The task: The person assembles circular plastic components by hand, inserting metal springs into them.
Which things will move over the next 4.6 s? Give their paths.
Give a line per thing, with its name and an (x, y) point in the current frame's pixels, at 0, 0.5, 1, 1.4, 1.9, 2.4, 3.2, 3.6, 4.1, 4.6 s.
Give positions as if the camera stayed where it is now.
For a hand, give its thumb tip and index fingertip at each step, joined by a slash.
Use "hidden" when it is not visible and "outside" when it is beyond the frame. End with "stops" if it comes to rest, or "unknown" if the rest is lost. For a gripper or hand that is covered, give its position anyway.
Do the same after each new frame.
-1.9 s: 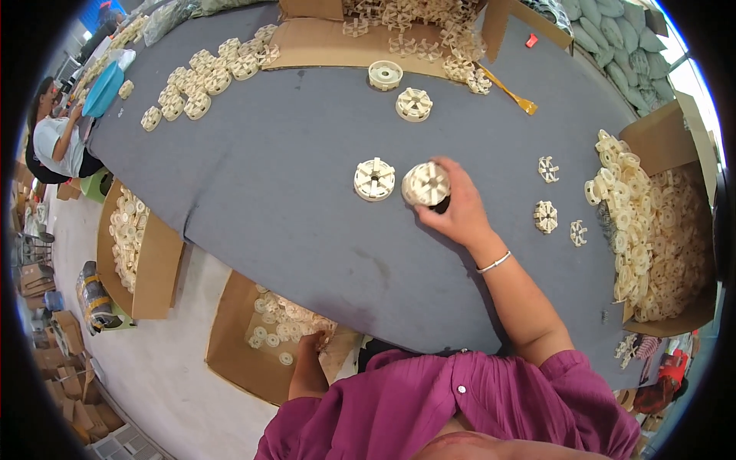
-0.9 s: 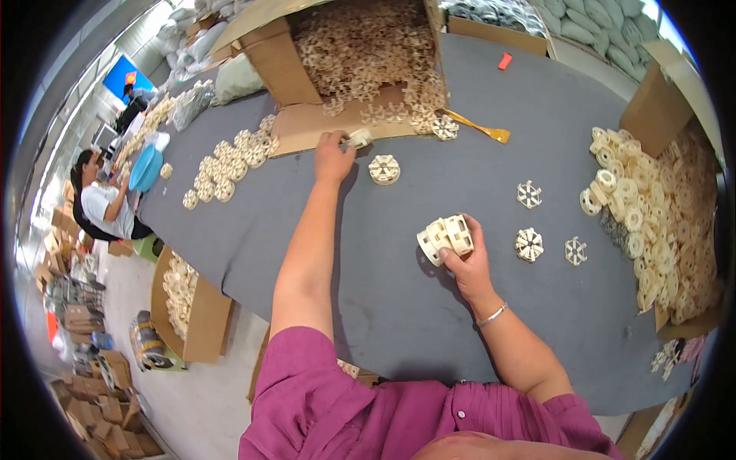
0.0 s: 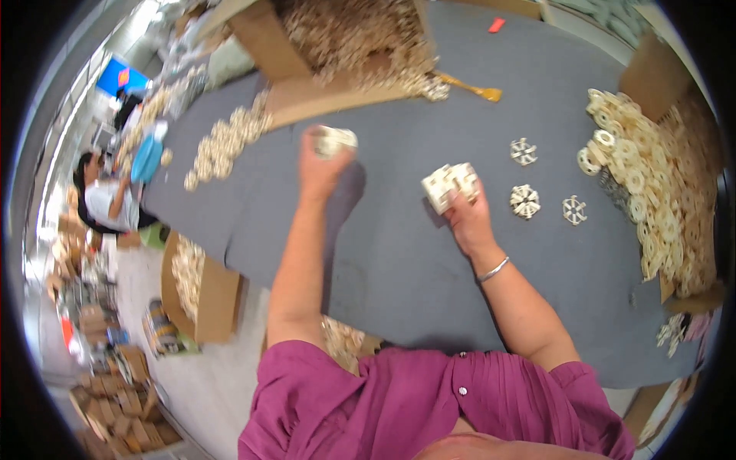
cream spoked wheel assembly: (463, 182) (473, 169) (334, 351) hidden hidden hidden hidden hidden hidden hidden
cream spoked wheel assembly: (440, 190) (456, 179) (327, 340) hidden hidden hidden hidden hidden hidden hidden
left hand: (346, 153)/(321, 132) (358, 318)/(345, 329) (318, 349)/(320, 314) (358, 338)/(349, 338) (188, 233)/(176, 232) (222, 160)/(211, 155) (234, 115)/(220, 112) (237, 145)/(225, 136) (271, 146)/(271, 125) (258, 108)/(253, 97)
right hand: (451, 190)/(458, 168) (469, 175)/(461, 159) (344, 355)/(307, 331) (354, 304)/(335, 283) (378, 278)/(369, 257) (372, 290)/(364, 270) (370, 291)/(363, 271) (368, 291)/(362, 272) (368, 290)/(363, 270) (364, 293)/(358, 274)

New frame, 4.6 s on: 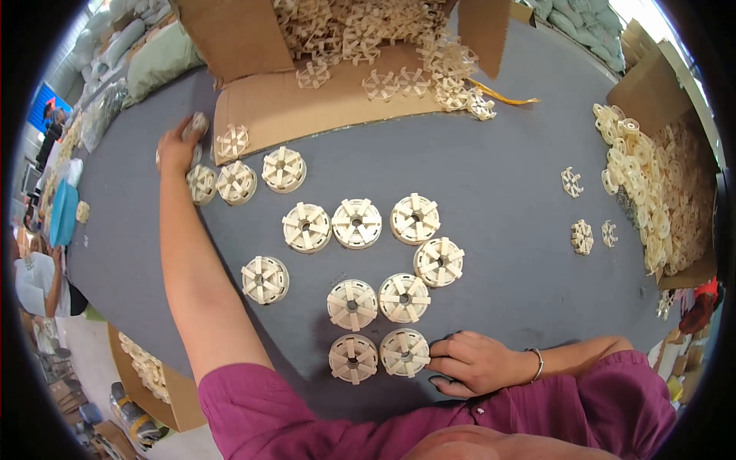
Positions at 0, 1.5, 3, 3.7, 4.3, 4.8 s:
cream spoked wheel assembly: (265, 279) (265, 279) (265, 279) (265, 279) (342, 328) (396, 355)
cardboard box of star-shaped inserts: (345, 52) (349, 6) (486, 24) stops
cream star-shaped insert: (231, 141) (236, 149) (497, 178) (456, 181) (570, 259) hidden
left hand: (197, 132)/(188, 116) (253, 147)/(214, 142) (547, 271)/(556, 218) (403, 177)/(389, 164) (503, 241)/(495, 217) (426, 355)/(344, 335)
right hand: (440, 383)/(429, 367) (514, 54)/(512, 53) (559, 288)/(581, 256) (565, 265)/(575, 250) (538, 209)/(541, 187) (381, 219)/(398, 165)

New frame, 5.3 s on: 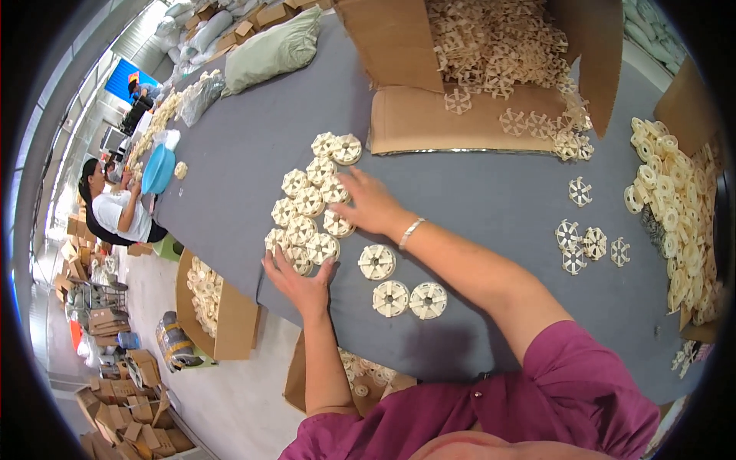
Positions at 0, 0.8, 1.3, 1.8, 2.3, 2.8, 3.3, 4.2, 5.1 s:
left hand: (332, 259)/(279, 246) (387, 259)/(392, 239) (585, 314)/(599, 270) (618, 310)/(636, 293) (625, 387)/(643, 381) (623, 324)/(633, 312) (622, 336)/(639, 315) (632, 333)/(646, 306) (579, 288)/(587, 271)
right hand: (335, 209)/(341, 176) (656, 298)/(673, 291) (679, 287)/(688, 288) (661, 272)/(674, 262) (680, 319)/(683, 316) (663, 322)/(678, 317) (650, 286)/(664, 273) (684, 295)/(692, 303) (652, 278)/(653, 270)

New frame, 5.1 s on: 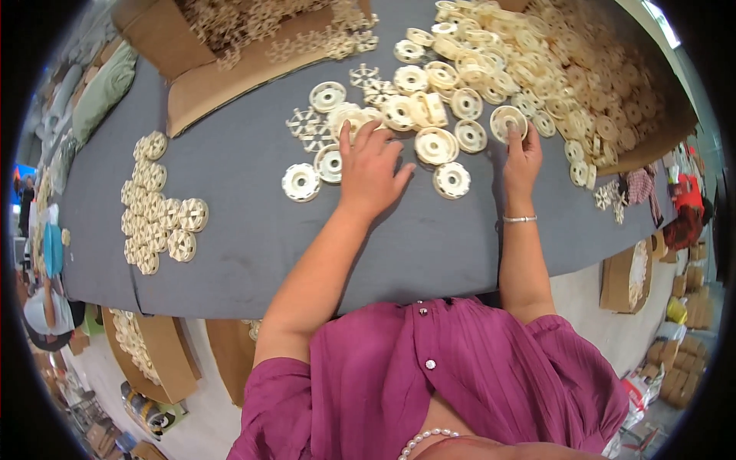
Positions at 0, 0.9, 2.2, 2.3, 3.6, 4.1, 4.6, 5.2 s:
tangled metal springs: hidden hidden hidden hidden (460, 72) (425, 70) (499, 90) (504, 135)
cream plastic disc: hidden (360, 125) (311, 189) (301, 207) (307, 242) stops
cream plastic disc: hidden hidden hidden hidden (413, 73) (413, 73) (412, 80) (369, 231)
cream plastic disc: hidden (438, 191) (456, 183) stops
cream plastic disc: hidden hidden (499, 171) (496, 174) (481, 183) stops
left hand: (408, 166)/(406, 144) (360, 138)/(350, 107) (328, 212)/(299, 170) (321, 225)/(292, 185) (319, 121)/(307, 96) (323, 103)/(310, 90) (413, 114)/(402, 77) (378, 268)/(373, 217)
right hand: (509, 129)/(509, 122) (427, 182)/(432, 159) (504, 184)/(515, 161) (503, 181)/(512, 159) (450, 50)/(444, 67) (425, 86)/(423, 72) (525, 87)/(509, 81) (497, 103)/(500, 98)

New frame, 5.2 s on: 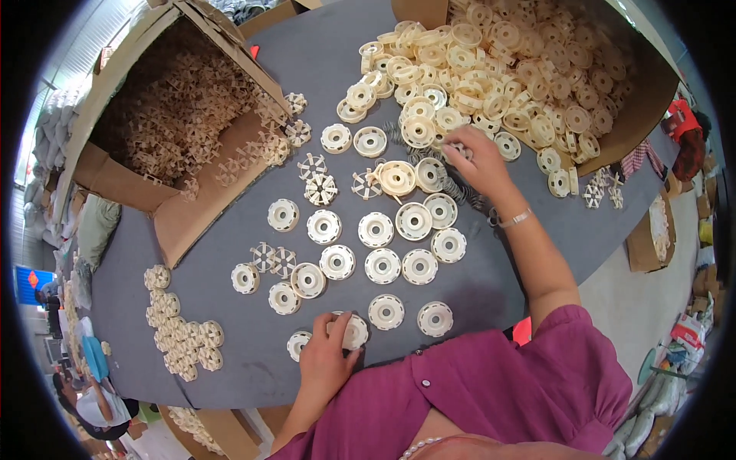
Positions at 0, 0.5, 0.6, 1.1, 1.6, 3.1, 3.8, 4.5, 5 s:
bunch of metal springs: hidden hidden hidden (373, 121) (409, 132) (443, 331) (438, 340) (437, 338) (450, 346)
cream plastic disc: (351, 331) (374, 331) stops
cream plastic disc: (440, 210) (440, 210) (440, 210) (440, 210) (440, 210) (440, 210) (440, 210) (456, 208) (477, 292)
left hand: (370, 353)/(353, 315) (359, 221)/(353, 198) (380, 162)/(376, 145) (386, 132)/(378, 119) (401, 101)/(418, 106) (446, 336)/(452, 322) (442, 348)/(444, 342) (439, 341)/(446, 335) (453, 347)/(458, 342)
right hand: (448, 154)/(451, 145) (461, 120)/(463, 95) (439, 137)/(432, 114) (438, 158)/(412, 148) (433, 147)/(419, 125) (455, 345)/(454, 314) (460, 339)/(458, 320) (477, 220)/(472, 212) (485, 248)/(483, 240)

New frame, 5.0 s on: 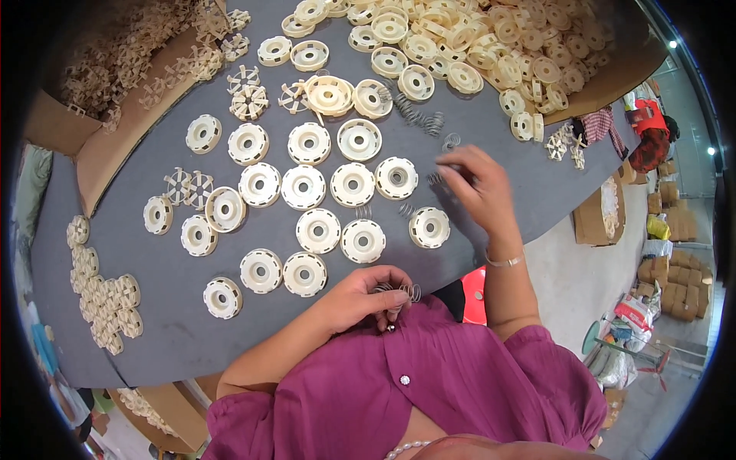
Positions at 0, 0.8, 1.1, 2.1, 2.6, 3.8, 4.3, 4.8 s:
cream plastic disc: (373, 98) (373, 98) (374, 110) (392, 136) stops
cream plastic disc: (329, 94) (329, 94) (329, 94) (329, 94) (329, 94) (329, 94) (351, 133) hidden
cream plastic disc: hidden hidden hidden (356, 82) (348, 80) (348, 80) (348, 80) (329, 86)
right hand: (440, 176)/(437, 167) (422, 126)/(426, 117) (384, 118)/(385, 109) (358, 64)/(351, 56) (447, 64)/(446, 57) (341, 152)/(319, 137) (349, 121)/(349, 113) (322, 81)/(327, 70)

